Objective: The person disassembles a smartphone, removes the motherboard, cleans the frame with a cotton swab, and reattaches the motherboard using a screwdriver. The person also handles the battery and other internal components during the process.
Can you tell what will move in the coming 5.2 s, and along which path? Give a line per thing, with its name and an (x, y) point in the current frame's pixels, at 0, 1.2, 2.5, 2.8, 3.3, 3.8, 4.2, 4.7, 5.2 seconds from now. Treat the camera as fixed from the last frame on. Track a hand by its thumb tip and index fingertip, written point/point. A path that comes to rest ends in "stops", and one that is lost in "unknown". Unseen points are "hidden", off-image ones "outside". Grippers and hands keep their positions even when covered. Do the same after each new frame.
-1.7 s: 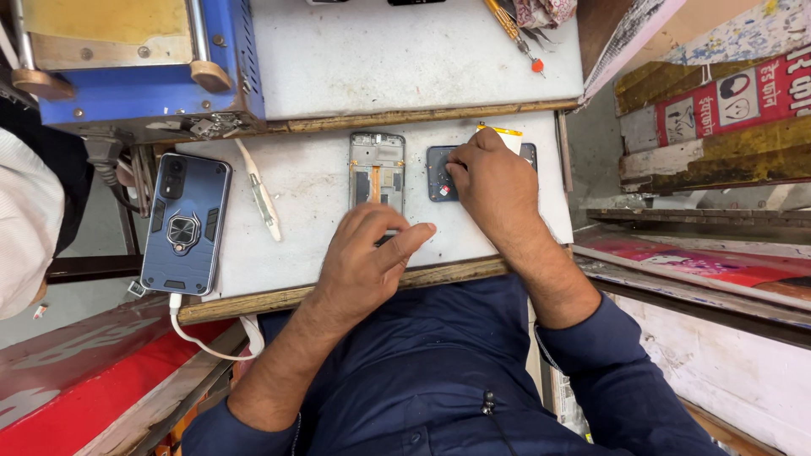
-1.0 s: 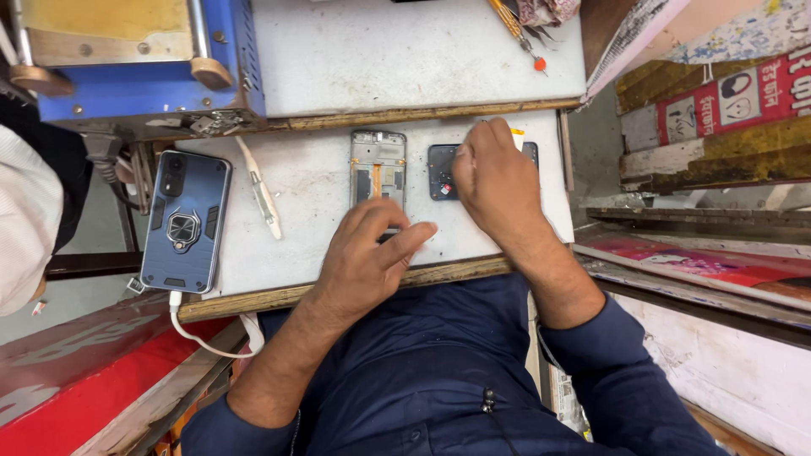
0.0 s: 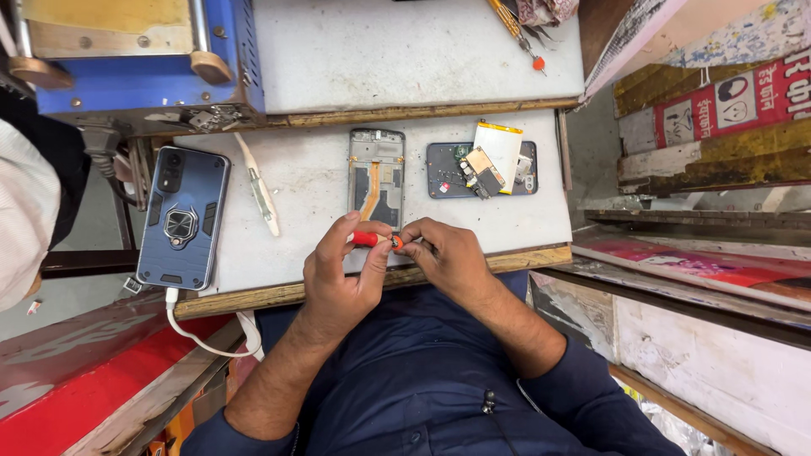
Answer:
red-handled precision screwdriver: (373, 239) (352, 244) hidden hidden hidden hidden hidden (371, 241) (370, 244)
left hand: (387, 242)/(355, 211) (374, 241)/(339, 224) (384, 248)/(404, 219) (386, 253)/(410, 227) (388, 251)/(407, 221) (390, 248)/(407, 221) (384, 254)/(410, 227) (383, 244)/(353, 216) (392, 246)/(351, 222)
right hand: (401, 248)/(404, 236) (414, 233)/(414, 233) (445, 153)/(448, 147) (444, 150)/(451, 145) (428, 209)/(436, 210) (409, 233)/(411, 223) (408, 242)/(412, 228) (399, 251)/(406, 237) (401, 252)/(407, 238)

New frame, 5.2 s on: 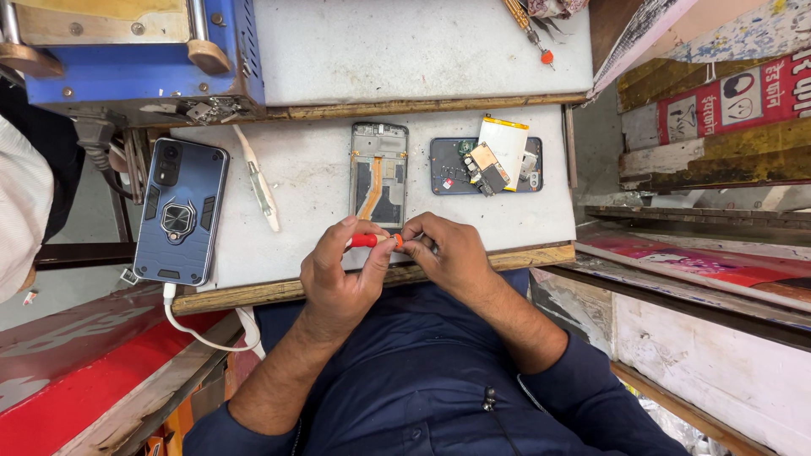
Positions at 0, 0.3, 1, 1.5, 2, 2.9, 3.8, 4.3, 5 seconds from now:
red-handled precision screwdriver: (371, 241) (363, 240) (342, 244) (346, 245) hidden hidden hidden (356, 240) (358, 242)
left hand: (394, 243)/(352, 218) (387, 241)/(344, 224) (368, 240)/(333, 229) (371, 242)/(340, 230) (367, 254)/(383, 227) (374, 247)/(388, 217) (378, 246)/(399, 222) (364, 241)/(350, 221) (371, 247)/(323, 221)
right hand: (402, 248)/(408, 233) (395, 259)/(406, 220) (421, 230)/(422, 215) (421, 230)/(420, 219) (433, 224)/(427, 223) (394, 248)/(397, 222) (464, 165)/(468, 151) (451, 147)/(460, 144) (410, 213)/(405, 242)

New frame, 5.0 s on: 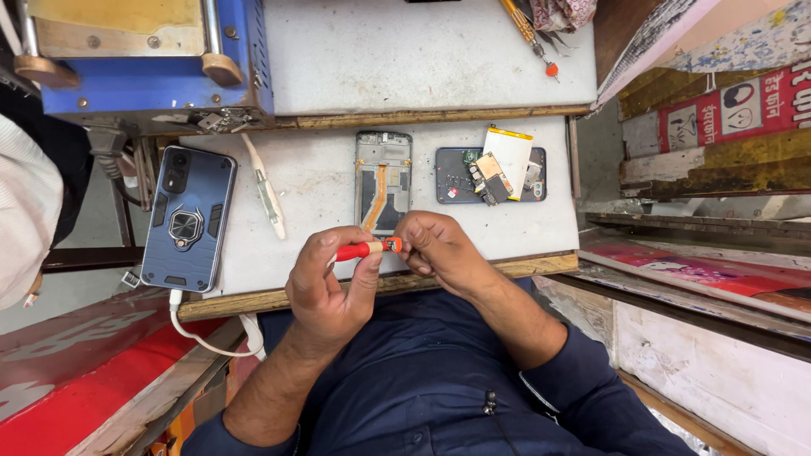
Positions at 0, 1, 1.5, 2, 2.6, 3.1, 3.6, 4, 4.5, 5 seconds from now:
red-handled precision screwdriver: (364, 250) (366, 243) (362, 243) (365, 244) (351, 241) (318, 221) (321, 219) (316, 217) (324, 226) (324, 227)
left hand: (375, 255)/(330, 229) (385, 243)/(340, 229) (384, 242)/(335, 229) (385, 243)/(338, 231) (376, 238)/(327, 223) (338, 215)/(293, 189) (341, 212)/(300, 185) (338, 209)/(295, 184) (348, 221)/(305, 196) (349, 222)/(307, 201)
right hand: (414, 221)/(408, 249) (414, 217)/(397, 239) (414, 218)/(394, 237) (414, 216)/(395, 239) (418, 211)/(382, 228) (451, 203)/(429, 206) (449, 204)/(427, 211) (448, 205)/(425, 213) stops

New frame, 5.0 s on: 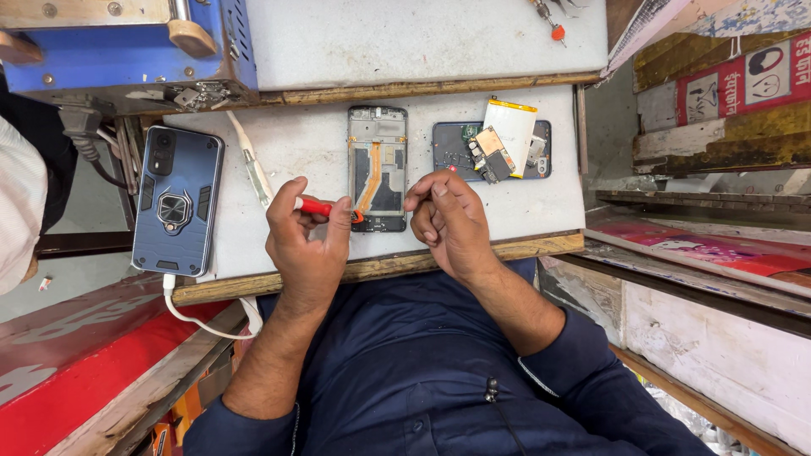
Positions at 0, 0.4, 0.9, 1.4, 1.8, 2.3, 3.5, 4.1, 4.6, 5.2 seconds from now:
red-handled precision screwdriver: (321, 209) (334, 221) (343, 224) hidden hidden hidden hidden (348, 224) (365, 231) (370, 236)
left hand: (346, 204)/(301, 182) (357, 212)/(324, 204) (366, 217)/(339, 206) (377, 237)/(394, 208) (375, 230)/(395, 196) (373, 232)/(392, 204) (374, 231)/(396, 205) (367, 227)/(328, 195) (383, 236)/(349, 203) (388, 237)/(360, 215)
right hand: (443, 185)/(423, 195) (444, 185)/(422, 195) (444, 186)/(422, 194) (444, 184)/(425, 189) (467, 133)/(477, 126) (460, 130)/(468, 128) (402, 229)/(408, 215) (396, 234)/(398, 222) (401, 238)/(403, 227) (401, 239)/(403, 228)

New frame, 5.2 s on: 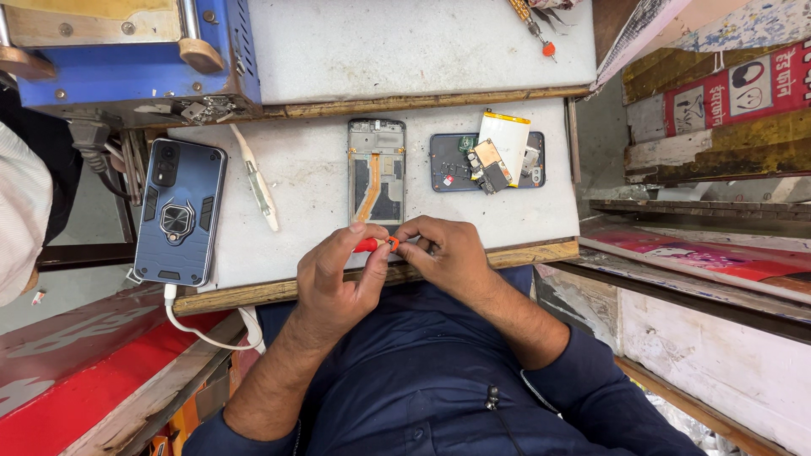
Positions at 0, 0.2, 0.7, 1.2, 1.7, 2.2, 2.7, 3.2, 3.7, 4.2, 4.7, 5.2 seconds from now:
red-handled precision screwdriver: (370, 244) (372, 246) (367, 245) (376, 246) (351, 229) hidden hidden hidden hidden hidden hidden (384, 228)
left hand: (387, 246)/(360, 224) (389, 246)/(361, 225) (390, 246)/(357, 226) (398, 248)/(367, 229) (374, 226)/(337, 206) (381, 233)/(372, 212) (380, 236)/(397, 204) (385, 238)/(400, 206) (390, 235)/(400, 202) (389, 235)/(404, 206) (389, 232)/(403, 203) (386, 228)/(395, 201)
right hand: (399, 248)/(401, 238) (398, 248)/(401, 236) (398, 247)/(399, 233) (397, 248)/(402, 236) (432, 223)/(429, 226) (441, 223)/(439, 228) (460, 177)/(460, 165) (448, 173)/(454, 166) (481, 167)/(488, 171) (397, 265)/(400, 251) (419, 224)/(420, 220) (405, 236)/(412, 229)

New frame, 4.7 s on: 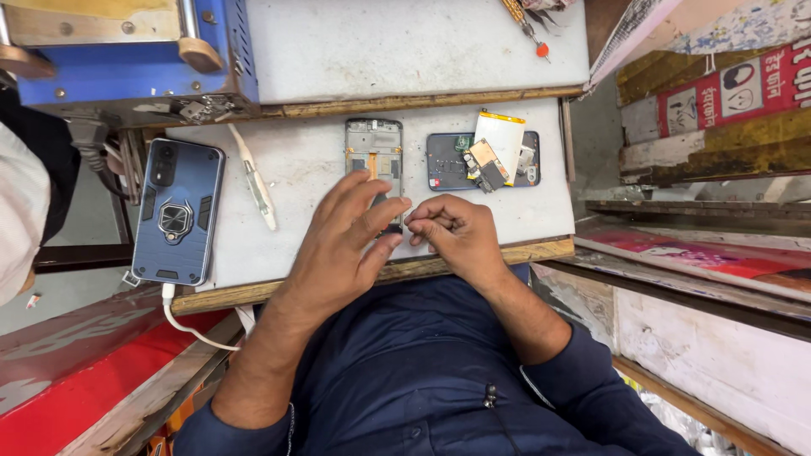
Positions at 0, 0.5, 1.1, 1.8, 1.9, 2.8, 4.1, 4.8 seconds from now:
left hand: (386, 232)/(399, 202) (383, 227)/(392, 201) (376, 227)/(376, 196) (397, 241)/(377, 216) (398, 241)/(380, 221) (401, 250)/(411, 221) (410, 241)/(435, 215) (410, 237)/(435, 213)
right hand: (415, 224)/(416, 220) (402, 236)/(408, 229) (391, 241)/(405, 232) (400, 240)/(407, 230) (399, 240)/(407, 229) (476, 199)/(459, 213) (450, 177)/(459, 169) (434, 227)/(429, 211)

